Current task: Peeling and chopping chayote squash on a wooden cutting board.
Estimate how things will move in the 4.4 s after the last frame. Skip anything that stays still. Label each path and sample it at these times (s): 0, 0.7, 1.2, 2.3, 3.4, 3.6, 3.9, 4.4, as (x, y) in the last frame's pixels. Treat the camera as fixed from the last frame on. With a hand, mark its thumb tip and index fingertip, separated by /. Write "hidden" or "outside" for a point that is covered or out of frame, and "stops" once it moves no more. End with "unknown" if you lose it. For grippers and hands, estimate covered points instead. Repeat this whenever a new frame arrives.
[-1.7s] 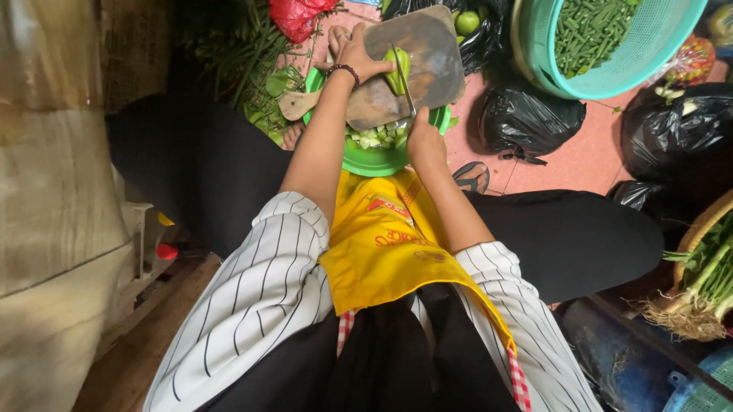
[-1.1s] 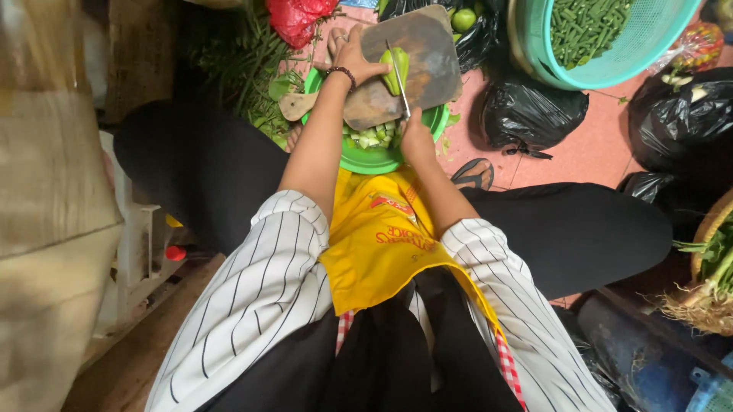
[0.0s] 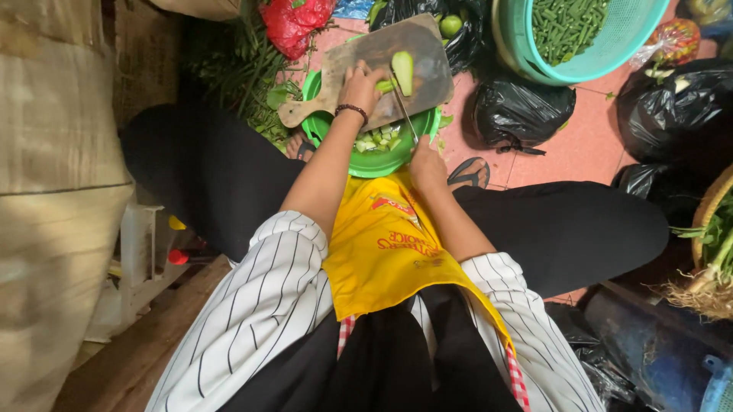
kitchen knife: (404, 111) (403, 114) (406, 112) (389, 107) (406, 106) stops
left hand: (379, 96)/(386, 78) (379, 96)/(386, 78) (368, 87)/(358, 69) (377, 85)/(367, 74) (384, 95)/(384, 74) (384, 93)/(384, 71) (383, 94)/(385, 74) (384, 98)/(383, 80)
right hand: (416, 148)/(422, 147) (414, 148)/(421, 145) (417, 144)/(427, 144) (399, 135)/(409, 130) (416, 140)/(426, 140) stops

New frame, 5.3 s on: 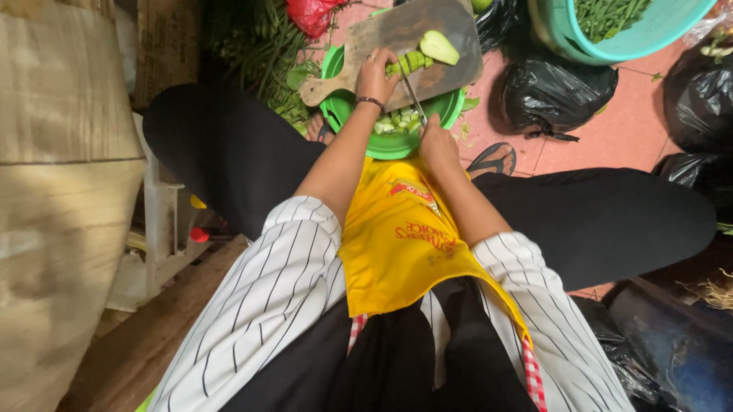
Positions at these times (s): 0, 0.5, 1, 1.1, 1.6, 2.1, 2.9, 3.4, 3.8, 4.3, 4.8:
kitchen knife: (412, 95) (407, 96) (402, 93) (404, 101) (449, 95) (458, 123) (439, 87) (438, 85) (438, 80) (447, 78) (454, 71)
chayote half: (405, 64) (406, 64) (406, 65) (407, 70) (416, 80) (399, 127) hidden hidden hidden hidden hidden
chayote half: (439, 47) (439, 47) (439, 47) (439, 47) (439, 47) (442, 54) (413, 62) (422, 63) (416, 64) (409, 66) (409, 66)
left hand: (396, 75)/(392, 61) (390, 74)/(386, 64) (388, 78)/(384, 67) (384, 80)/(382, 67) (397, 84)/(419, 72) (424, 71)/(434, 39) (407, 78)/(414, 53) (403, 71)/(423, 53) (399, 63)/(415, 58) (400, 126)/(398, 126) (407, 129)/(407, 124)
right hand: (421, 127)/(432, 125) (416, 130)/(429, 128) (412, 127)/(422, 126) (417, 126)/(425, 125) (460, 121)/(473, 117) (477, 146)/(485, 139) (449, 127)/(460, 120) (444, 125)/(454, 120) (443, 116)/(450, 114) (454, 115)/(467, 112) (458, 111)/(471, 107)

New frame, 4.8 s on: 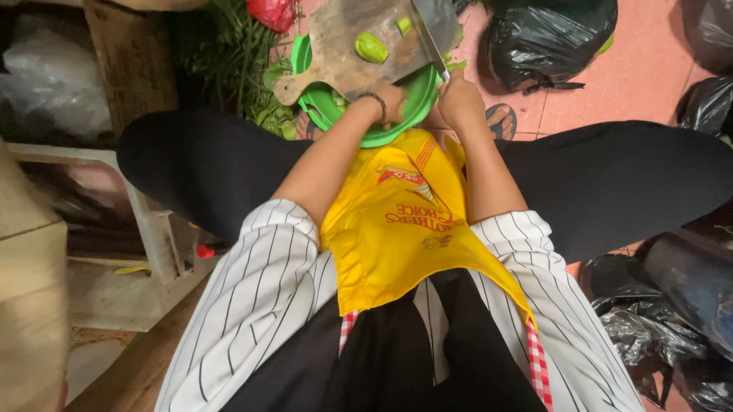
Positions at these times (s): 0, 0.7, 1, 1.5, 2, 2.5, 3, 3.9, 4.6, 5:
kitchen knife: (431, 42) (384, 77) (380, 78) (379, 79) (382, 87) (403, 89) (413, 83) (402, 68) (398, 62) (395, 53)
left hand: (396, 111)/(396, 106) (356, 48)/(350, 38) (354, 48)/(348, 40) (351, 49)/(347, 47) (352, 53)/(347, 42) (363, 63)/(357, 48) (299, 24)/(277, 4) (374, 48)/(359, 42) (375, 48)/(359, 44) (370, 45)/(357, 30)
right hand: (441, 84)/(455, 79) (408, 108)/(411, 110) (404, 111)/(407, 112) (409, 108)/(412, 109) (401, 114)/(410, 108) (427, 122)/(439, 111) (443, 107)/(450, 107) (426, 98)/(434, 89) (433, 82)/(433, 77) (426, 73)/(425, 67)

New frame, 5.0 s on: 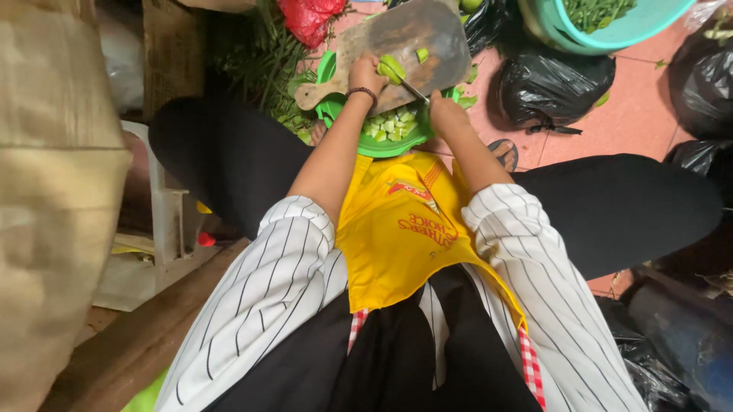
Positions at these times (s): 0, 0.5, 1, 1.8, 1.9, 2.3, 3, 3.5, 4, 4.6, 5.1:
kitchen knife: (410, 87) (428, 108) (429, 99) (425, 101) (423, 101) (420, 91) (417, 101) (414, 101) (456, 96) (463, 136) (560, 37)
chayote half: (391, 69) (395, 81) (408, 78) (405, 79) (404, 80) (404, 76) (407, 75) (408, 74) (408, 82) (397, 125) hidden
left hand: (387, 78)/(376, 63) (389, 87)/(395, 69) (402, 95)/(401, 67) (402, 95)/(400, 71) (403, 95)/(400, 72) (397, 93)/(397, 71) (399, 88)/(397, 71) (399, 87)/(393, 74) (393, 90)/(397, 68) (394, 93)/(395, 89) outside
right hand: (438, 108)/(437, 102) (458, 136)/(461, 127) (441, 136)/(451, 133) (436, 132)/(449, 129) (435, 132)/(447, 130) (434, 131)/(444, 122) (430, 128)/(438, 126) (426, 133)/(438, 131) (466, 116)/(477, 110) (472, 136)/(474, 137) (575, 83)/(590, 78)

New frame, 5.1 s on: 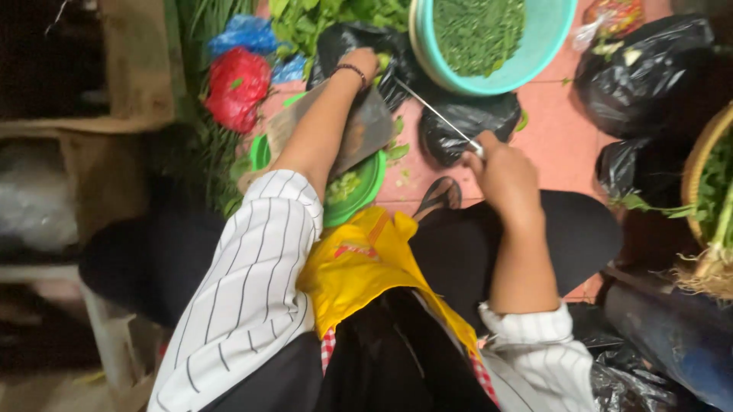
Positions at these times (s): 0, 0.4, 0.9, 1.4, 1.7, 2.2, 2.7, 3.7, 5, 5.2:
kitchen knife: (441, 118) (445, 96) (445, 96) (457, 91) (426, 98) (403, 113) (393, 136) (436, 104) (459, 106) (399, 116)
whole green chayote: hidden hidden (349, 20) (328, 40) (359, 95) (383, 145) (389, 147) (383, 135) (362, 118) (348, 126)
left hand: (378, 63)/(375, 59) (365, 31)/(360, 20) (360, 32)/(359, 18) (331, 63)/(324, 21) (369, 126)/(356, 75) (383, 168)/(386, 124) (390, 174)/(393, 129) (387, 155)/(380, 114) (356, 118)/(349, 101) (350, 124)/(334, 107)
right hand: (466, 159)/(480, 150) (468, 133)/(480, 126) (465, 136)/(481, 130) (468, 143)/(477, 131) (452, 146)/(458, 121) (433, 163)/(433, 130) (423, 177)/(430, 136) (449, 140)/(434, 125) (451, 145)/(475, 124) (411, 159)/(418, 139)

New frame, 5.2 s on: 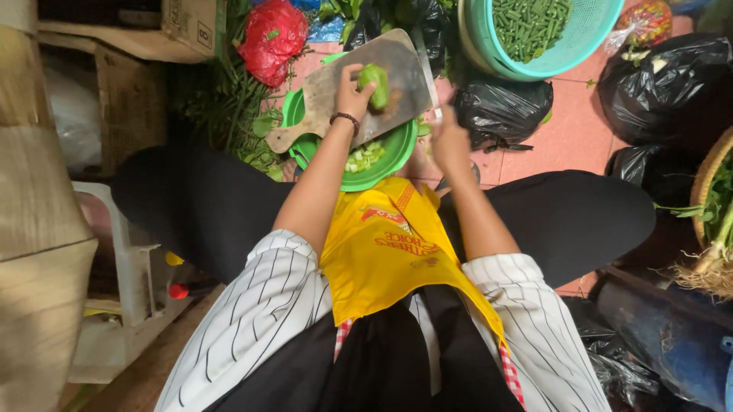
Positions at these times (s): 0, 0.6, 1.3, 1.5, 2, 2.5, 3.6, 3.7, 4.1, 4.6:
kitchen knife: (428, 78) (380, 99) (375, 88) (373, 87) (378, 93) (382, 115) (372, 100) (372, 101) (369, 96) (386, 126)
left hand: (376, 84)/(362, 65) (372, 90)/(359, 76) (372, 88)/(359, 71) (372, 88)/(359, 72) (373, 88)/(360, 71) (371, 86)/(356, 67) (358, 87)/(317, 62) (358, 86)/(319, 63) (357, 81)/(319, 56) (357, 83)/(343, 47)
right hand: (433, 122)/(442, 104) (389, 136)/(400, 138) (382, 120)/(395, 118) (382, 120)/(394, 118) (381, 120)/(391, 117) (383, 131)/(390, 130) (387, 131)/(400, 129) (386, 130)/(399, 127) (381, 124)/(394, 120) (406, 158)/(416, 156)

